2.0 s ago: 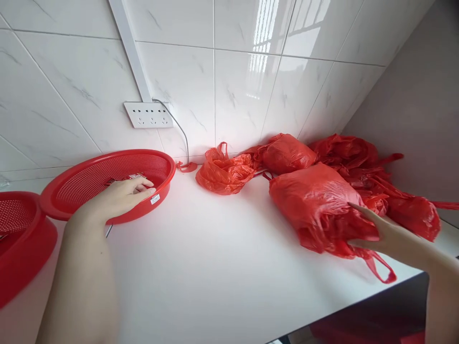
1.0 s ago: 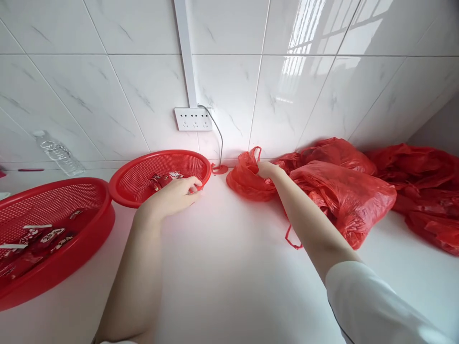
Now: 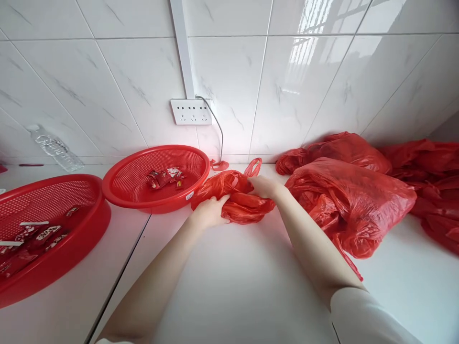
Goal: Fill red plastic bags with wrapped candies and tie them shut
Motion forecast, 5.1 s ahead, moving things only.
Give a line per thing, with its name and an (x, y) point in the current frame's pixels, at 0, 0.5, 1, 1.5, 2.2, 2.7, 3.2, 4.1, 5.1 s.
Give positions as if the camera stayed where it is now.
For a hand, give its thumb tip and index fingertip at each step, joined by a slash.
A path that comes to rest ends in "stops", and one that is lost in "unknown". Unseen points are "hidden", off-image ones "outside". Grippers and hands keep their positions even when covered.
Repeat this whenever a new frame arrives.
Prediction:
bunch of empty red plastic bags: (233, 195) (243, 187) (263, 173) stops
small red plastic bag: hidden (278, 138) (243, 144) (220, 184) (226, 197) (223, 242) (223, 231) (230, 227) (225, 230)
left hand: (233, 219)/(230, 195) (234, 210)/(233, 197) (230, 153)/(241, 150) (192, 177)/(197, 174) (217, 211)/(219, 218) (197, 215)/(197, 193) (213, 240)/(212, 252) (208, 233)/(205, 242) (206, 239)/(215, 212)
right hand: (251, 191)/(251, 187) (321, 126)/(320, 132) (269, 157)/(268, 157) (283, 175)/(280, 173) (244, 203)/(239, 210) (280, 279)/(289, 267) (252, 225)/(249, 231) (248, 224)/(248, 220) (255, 236)/(231, 207)

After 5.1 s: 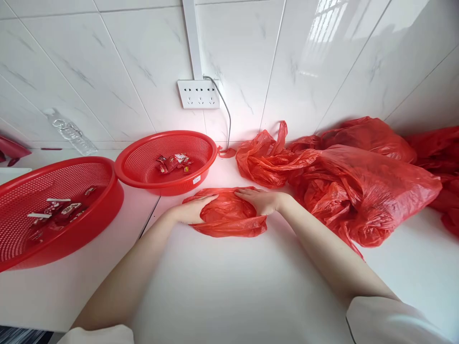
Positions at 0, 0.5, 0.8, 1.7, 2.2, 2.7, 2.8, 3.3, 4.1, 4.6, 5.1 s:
red plastic colander with sticker: (166, 162) (166, 159) (171, 152) (220, 148) (194, 142) (210, 143) (218, 144) (208, 147) stops
small red plastic bag: (229, 213) (228, 219) (228, 221) (237, 224) stops
small dark red wrapped candy: hidden hidden hidden hidden (229, 185) (223, 219) stops
red candy packet: hidden hidden hidden hidden hidden hidden hidden (222, 188) (228, 180) (228, 184) (235, 216)
large red, white and gold candy packet: (181, 159) (180, 156) (188, 145) (234, 171) (220, 160) (230, 167) (235, 169) (227, 169) (227, 168) (228, 170) (228, 172)
small red candy packet with white lettering: hidden hidden (163, 155) (206, 180) (194, 177) (202, 178) (206, 178) (201, 182) stops
left hand: (211, 220)/(219, 196) (179, 179)/(192, 184) (189, 192)/(193, 188) (212, 207)/(218, 195) (203, 198)/(211, 194) (209, 203)/(214, 192) (212, 205)/(216, 195) (209, 203)/(215, 193) (206, 202)/(213, 193) (207, 203)/(215, 195) (208, 203)/(217, 195)
right hand: (258, 219)/(235, 192) (250, 207)/(238, 189) (243, 206)/(234, 199) (232, 199)/(226, 185) (235, 187)/(228, 182) (229, 191)/(223, 190) (226, 200)/(217, 188) (222, 208)/(221, 202) (230, 186)/(227, 180) (230, 189)/(227, 184) (235, 187)/(233, 187)

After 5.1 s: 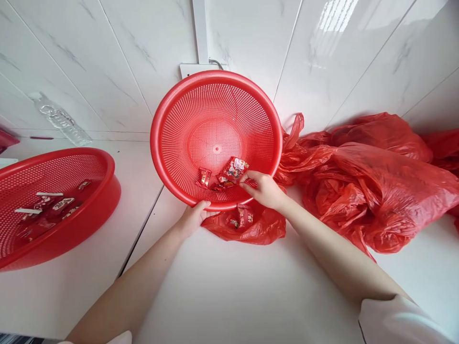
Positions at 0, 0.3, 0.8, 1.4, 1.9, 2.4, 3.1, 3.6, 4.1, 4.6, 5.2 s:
red plastic colander with sticker: (216, 140) (226, 140) (224, 140) (223, 140) (226, 140) (215, 140) (214, 139) (220, 138) (185, 113) (166, 117) (216, 126)
red and yellow wrapped candy: hidden hidden (236, 194) (245, 198) (257, 221) (257, 221) (257, 221) (257, 221) (257, 221) (257, 221) hidden
dark red wrapped candy: hidden hidden hidden hidden (226, 194) (228, 193) (225, 221) (225, 221) (225, 221) (225, 221) hidden
large red, white and gold candy packet: (235, 169) (238, 172) (240, 172) (240, 173) (239, 174) (234, 172) (233, 172) (233, 189) (246, 174) (245, 197) (247, 220)
tiny red wrapped candy: hidden hidden hidden hidden hidden hidden hidden (220, 189) (210, 176) (200, 173) (223, 187)
small red candy packet with white lettering: (204, 177) (208, 177) (208, 177) (208, 178) (211, 178) (203, 178) (204, 178) (205, 177) (190, 170) (180, 170) (208, 179)
left hand: (212, 201)/(221, 193) (215, 204)/(226, 195) (215, 205)/(227, 195) (215, 203)/(225, 195) (216, 204)/(224, 195) (210, 200)/(220, 192) (212, 200)/(223, 193) (213, 202)/(223, 195) (200, 196)/(203, 191) (190, 190)/(193, 183) (217, 205)/(221, 195)
right hand: (242, 186)/(240, 185) (233, 203)/(227, 188) (238, 192)/(231, 191) (242, 181)/(239, 195) (227, 213)/(220, 188) (234, 192)/(232, 193) (235, 194)/(230, 192) (233, 207)/(229, 183) (247, 181)/(242, 180) (246, 202)/(242, 201) (242, 195)/(228, 187)

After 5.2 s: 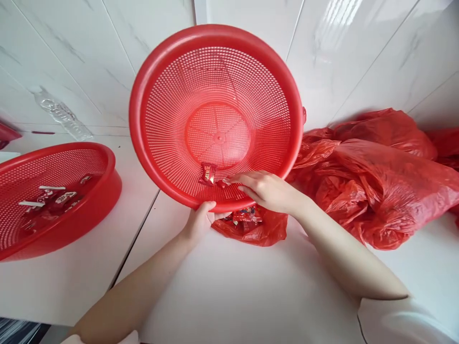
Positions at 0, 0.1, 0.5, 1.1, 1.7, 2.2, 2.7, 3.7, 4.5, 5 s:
red plastic colander with sticker: (217, 120) (230, 123) (204, 109) (170, 129) (246, 127) (215, 117) (173, 121) (195, 100) (278, 23) (227, 56)
red plastic colander: (54, 197) (54, 197) (54, 197) (54, 197) (54, 197) (54, 197) (54, 197) (54, 197) (14, 200) (174, 158)
tiny red wrapped candy: (223, 183) (231, 188) (252, 188) hidden hidden hidden hidden hidden hidden hidden
small red candy packet with white lettering: (208, 174) (213, 177) (195, 168) (183, 173) (221, 183) (238, 197) (244, 182) hidden hidden hidden
left hand: (217, 200)/(221, 190) (222, 205)/(227, 192) (205, 196)/(211, 190) (191, 187)/(195, 186) (229, 215)/(236, 204) (206, 197)/(214, 191) (182, 183)/(187, 179) (190, 190)/(201, 196) (114, 187)/(110, 187) (174, 187)/(184, 178)
right hand: (241, 191)/(228, 182) (238, 197)/(226, 183) (244, 194)/(231, 188) (262, 189)/(257, 186) (228, 212)/(219, 181) (235, 203)/(230, 196) (248, 178)/(248, 180) (245, 180)/(250, 166) (317, 133)/(339, 120) (290, 149)/(307, 133)

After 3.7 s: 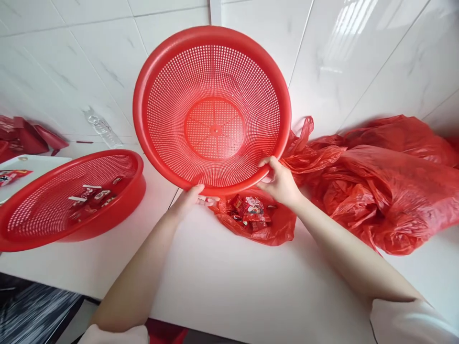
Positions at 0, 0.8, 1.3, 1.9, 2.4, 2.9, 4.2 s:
red plastic colander with sticker: (212, 114) (276, 61) (239, 84) (32, 264) (77, 201) (91, 183) (91, 183)
red plastic colander: (74, 199) (80, 190) (193, 161) (202, 135) stops
small red plastic bag: (255, 217) (255, 217) (255, 217) (258, 212) (256, 217) (257, 211) (272, 169)
left hand: (206, 188)/(214, 194) (144, 184)/(141, 184) (192, 185)/(201, 179) (240, 215)/(248, 207) (234, 214)/(244, 198) (218, 196)/(219, 189) (244, 142)/(239, 103)
right hand: (254, 180)/(259, 168) (317, 139)/(336, 127) (292, 152)/(307, 139) (121, 258)/(128, 227) (128, 213)/(134, 196) (190, 222)/(184, 220) (352, 118)/(360, 109)

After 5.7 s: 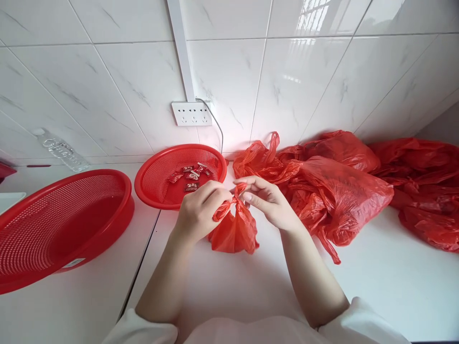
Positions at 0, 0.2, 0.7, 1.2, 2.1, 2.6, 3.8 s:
small red plastic bag: (234, 227) (237, 235) (244, 214) (250, 215) hidden hidden hidden
left hand: (227, 199)/(230, 204) (229, 202)/(233, 204) (212, 202)/(192, 214) (211, 202)/(202, 208) (200, 191)/(197, 193) (200, 192)/(198, 195) (216, 173)/(224, 168)
right hand: (246, 195)/(238, 189) (245, 193)/(248, 199) (289, 166)/(288, 188) (281, 174)/(286, 181) unknown

